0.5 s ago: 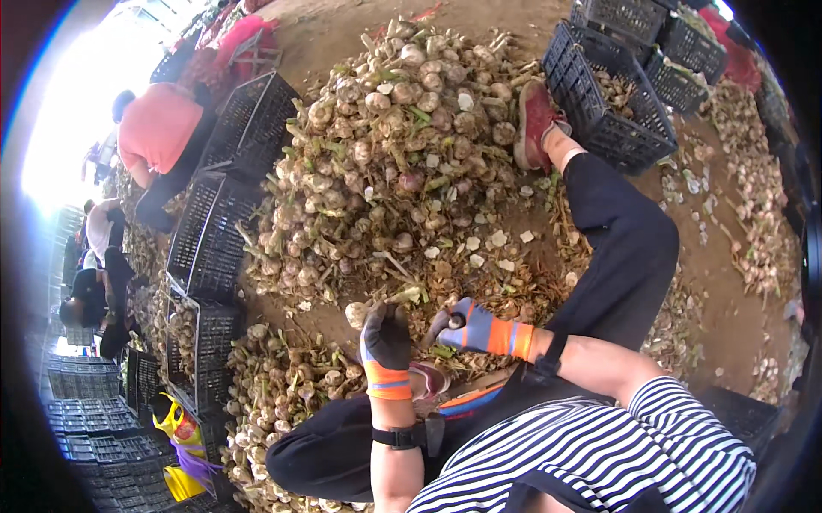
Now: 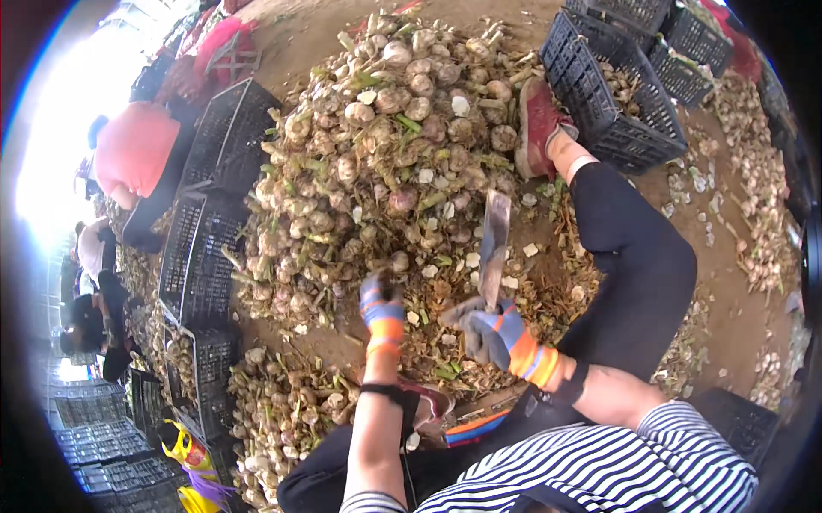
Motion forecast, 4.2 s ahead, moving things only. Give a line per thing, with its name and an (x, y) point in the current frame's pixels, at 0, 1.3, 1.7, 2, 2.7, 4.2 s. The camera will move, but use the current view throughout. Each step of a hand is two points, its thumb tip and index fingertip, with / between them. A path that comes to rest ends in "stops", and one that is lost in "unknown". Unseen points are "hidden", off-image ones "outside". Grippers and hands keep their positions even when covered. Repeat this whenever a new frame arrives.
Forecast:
metal cleaver: (495, 246) (411, 384) (407, 381) (428, 269) (518, 219) (488, 252)
garlic bulb: hidden (409, 344) (404, 350) (375, 369) hidden hidden
left hand: (389, 293)/(373, 276) (403, 349)/(397, 327) (398, 355)/(392, 334) (399, 367)/(363, 348) (295, 354)/(288, 348) (258, 327)/(248, 325)
right hand: (466, 320)/(453, 318) (471, 381)/(467, 361) (467, 384)/(455, 359) (463, 320)/(462, 320) (479, 296)/(466, 298) (464, 326)/(453, 325)

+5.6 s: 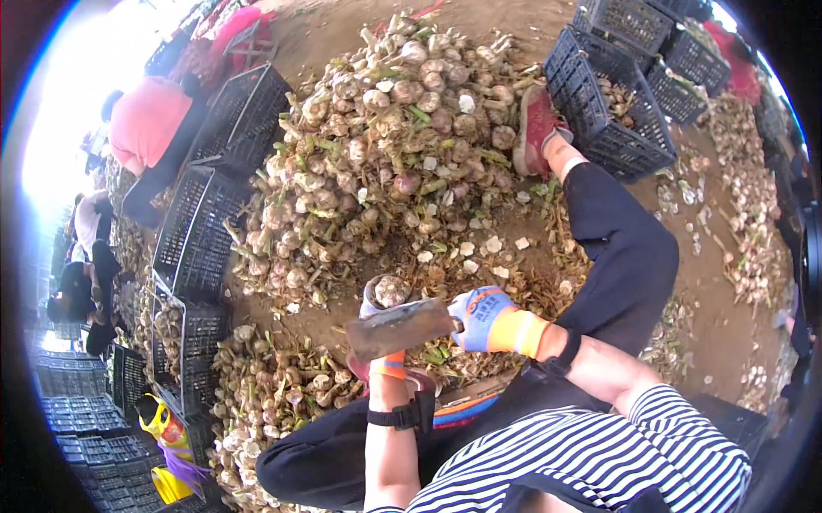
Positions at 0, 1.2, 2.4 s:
metal cleaver: (403, 327) (426, 329) (427, 270)
garlic bulb: (390, 291) (359, 311) hidden
left hand: (390, 289)/(381, 275) (367, 310)/(354, 305) (375, 265)/(366, 247)
right hand: (456, 337)/(459, 319) (433, 338)/(432, 326) (458, 309)/(460, 303)

